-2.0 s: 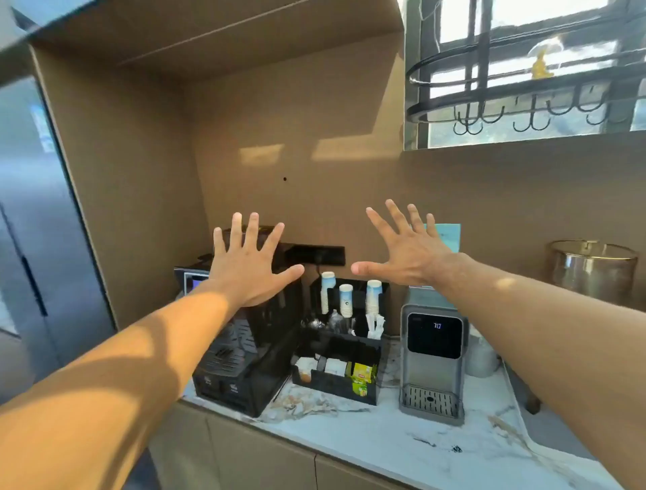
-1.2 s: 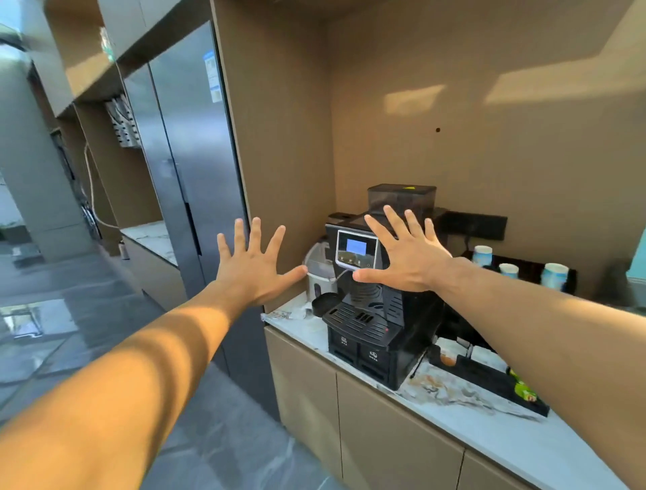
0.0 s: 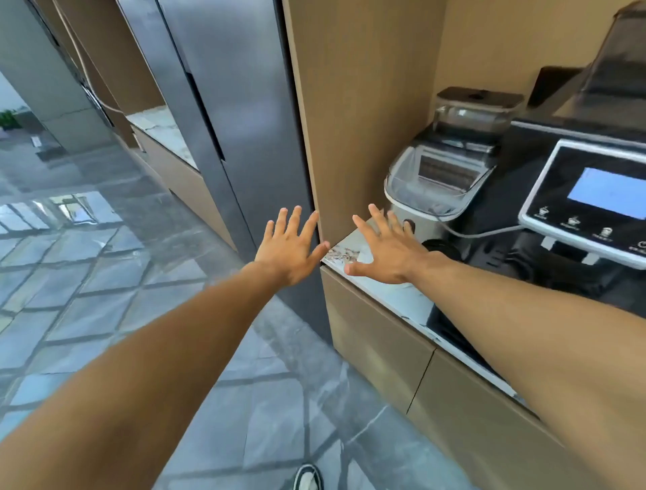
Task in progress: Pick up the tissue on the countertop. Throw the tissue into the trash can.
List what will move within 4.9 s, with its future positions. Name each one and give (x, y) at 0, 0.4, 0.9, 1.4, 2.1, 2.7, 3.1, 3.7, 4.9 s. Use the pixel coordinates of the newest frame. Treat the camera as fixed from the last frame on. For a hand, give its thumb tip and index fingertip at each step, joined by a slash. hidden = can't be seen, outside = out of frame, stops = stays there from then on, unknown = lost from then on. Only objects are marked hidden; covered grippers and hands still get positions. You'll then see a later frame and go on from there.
crumpled white tissue: hidden (365, 241) (365, 241) (386, 248) (363, 265) (395, 330) (510, 487) outside outside
small crumpled white tissue: hidden hidden (389, 257) (399, 270) (388, 287) (414, 354) outside outside hidden
left hand: (326, 242)/(313, 210) (343, 248)/(344, 228) (352, 258)/(372, 248) (363, 258)/(386, 258) (365, 269)/(373, 270) (386, 333)/(394, 337) (489, 463)/(497, 473) outside outside
right hand: (345, 268)/(357, 215) (357, 267)/(370, 234) (393, 285)/(395, 260) (402, 287)/(402, 278) (397, 290)/(396, 286) (421, 363)/(421, 357) outside outside unknown

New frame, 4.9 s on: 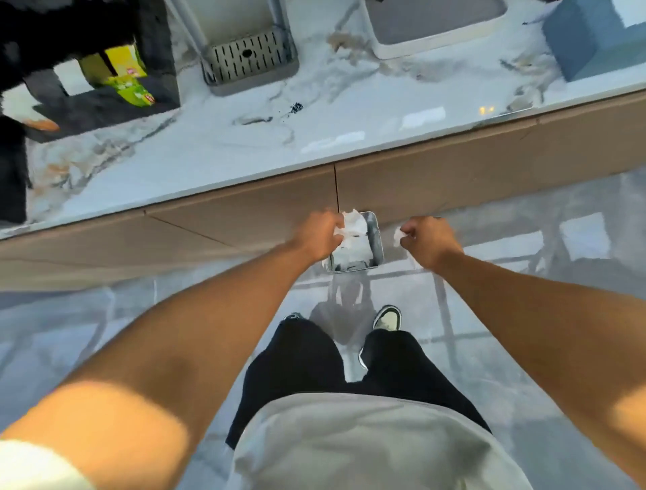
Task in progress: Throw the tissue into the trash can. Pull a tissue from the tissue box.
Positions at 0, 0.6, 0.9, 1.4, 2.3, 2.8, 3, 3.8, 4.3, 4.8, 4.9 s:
small crumpled white tissue: (400, 236) (369, 236) (362, 238) hidden hidden hidden hidden hidden hidden hidden hidden
left hand: (340, 235)/(340, 228) (343, 239)/(344, 235) (342, 239)/(343, 234) (348, 248)/(340, 237) (388, 211)/(368, 193) (444, 138)/(430, 108) (489, 103)/(480, 68) outside outside outside outside
right hand: (406, 241)/(404, 240) (372, 237)/(371, 238) (364, 237)/(363, 236) (362, 246)/(367, 230) (410, 208)/(422, 192) (474, 140)/(499, 117) (527, 108)/(557, 85) outside outside outside outside

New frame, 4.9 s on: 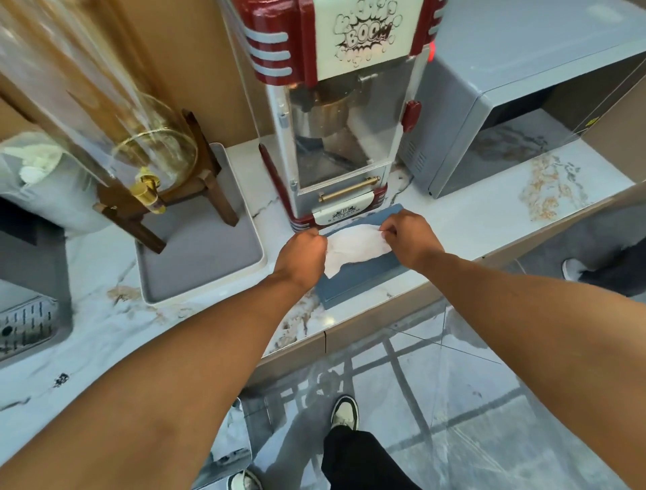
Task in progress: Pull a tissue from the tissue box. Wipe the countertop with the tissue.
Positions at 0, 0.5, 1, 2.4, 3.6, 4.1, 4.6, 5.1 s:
flat white tissue sheet: (354, 247) (224, 297) (63, 369) (35, 377) (17, 389) (42, 396) (57, 427) (59, 380)
left hand: (309, 255)/(317, 255) (169, 308)/(177, 306) outside/(11, 380) outside outside outside stops
right hand: (389, 227)/(384, 232) (259, 278)/(256, 281) (99, 337)/(104, 339) (70, 355)/(67, 344) (39, 375)/(36, 375) (66, 383)/(61, 383) (84, 417)/(77, 417) (77, 370)/(70, 368)

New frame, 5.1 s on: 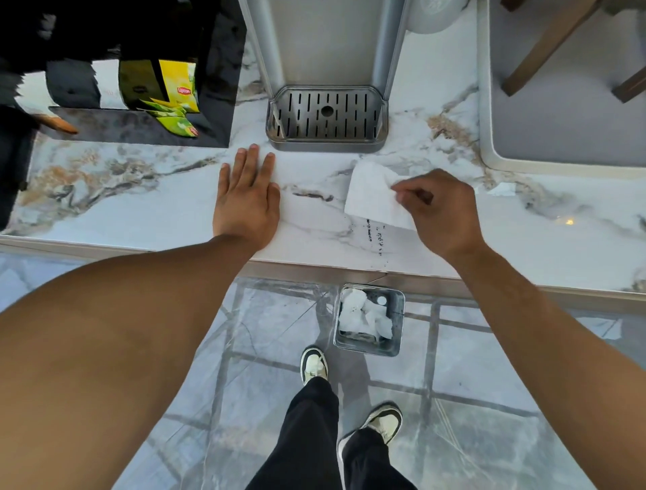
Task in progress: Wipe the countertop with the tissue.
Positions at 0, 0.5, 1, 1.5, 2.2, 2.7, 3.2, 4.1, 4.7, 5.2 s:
flat white tissue sheet: (376, 195) (349, 209) (381, 290) (327, 182) (375, 236) (293, 174) (346, 302) (366, 228) (389, 240) (371, 234)
right hand: (400, 193)/(392, 187) (377, 204)/(369, 200) (409, 278)/(399, 273) (361, 179)/(349, 178) (413, 233)/(401, 227) (325, 176)/(314, 170) (365, 277)/(355, 279) (398, 229)/(386, 222) (423, 247)/(412, 237) (403, 224)/(392, 211)

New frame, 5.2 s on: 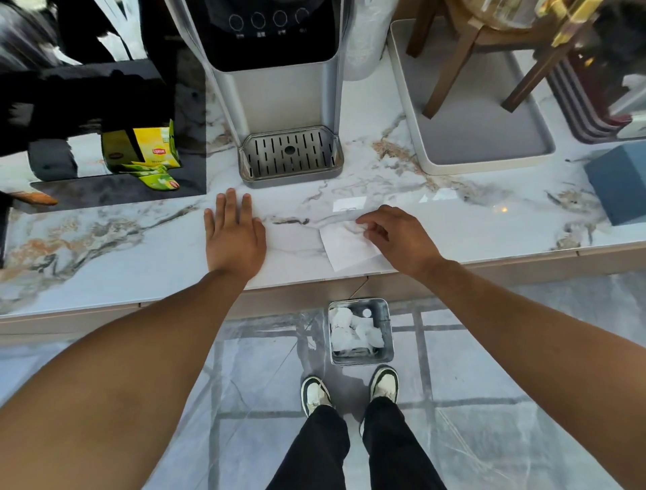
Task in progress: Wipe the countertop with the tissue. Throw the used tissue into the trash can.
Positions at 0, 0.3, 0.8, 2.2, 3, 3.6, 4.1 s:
flat white tissue sheet: (348, 245) (357, 241) (368, 242) (382, 309) (362, 335) (359, 321) (357, 321)
left hand: (254, 221)/(242, 198) (254, 220)/(242, 200) (303, 244)/(304, 254) (334, 326)/(342, 326) (329, 340)/(336, 332) (336, 326)/(339, 319) (340, 323)/(335, 310)
right hand: (372, 231)/(361, 222) (382, 221)/(377, 211) (421, 230)/(419, 225) (429, 302)/(429, 307) (389, 330)/(387, 329) (381, 318)/(379, 316) (386, 318)/(387, 311)

